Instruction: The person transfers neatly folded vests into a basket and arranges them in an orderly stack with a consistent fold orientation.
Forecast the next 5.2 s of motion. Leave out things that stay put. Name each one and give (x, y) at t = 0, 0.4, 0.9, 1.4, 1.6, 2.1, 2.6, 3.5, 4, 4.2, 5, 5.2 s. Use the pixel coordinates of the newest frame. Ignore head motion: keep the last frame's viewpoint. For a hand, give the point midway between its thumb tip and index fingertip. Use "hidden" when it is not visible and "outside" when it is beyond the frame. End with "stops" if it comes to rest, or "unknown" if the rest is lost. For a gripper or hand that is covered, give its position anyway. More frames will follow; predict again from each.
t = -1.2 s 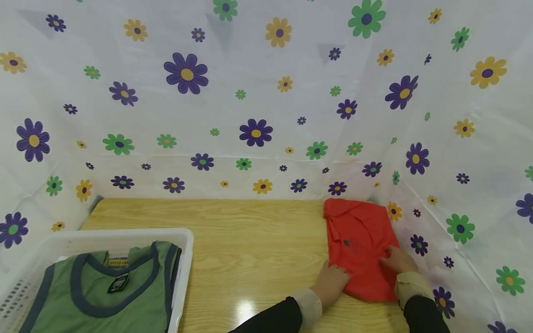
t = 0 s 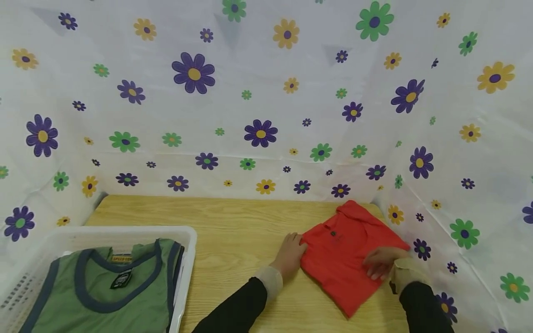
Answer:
folded red shirt: (351, 256) (343, 258) (343, 257) (343, 256) (342, 256) (346, 255) (345, 258) (340, 258) (336, 249) (331, 245) (280, 239) (260, 241)
left hand: (293, 245) (292, 252) (297, 270) (300, 263) (299, 260) (305, 256) (292, 249) (287, 240) (279, 230) (274, 224) (219, 213) (199, 213)
right hand: (349, 256) (353, 225) (356, 221) (356, 226) (356, 227) (357, 225) (363, 228) (361, 229) (360, 221) (358, 214) (315, 208) (299, 210)

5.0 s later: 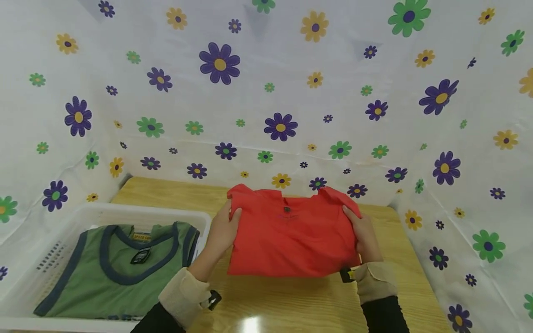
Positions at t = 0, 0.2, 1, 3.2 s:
folded red shirt: (293, 233) (274, 233) (206, 241) hidden
left hand: (235, 203) (217, 201) (147, 205) unknown
right hand: (330, 206) (314, 206) (260, 210) unknown

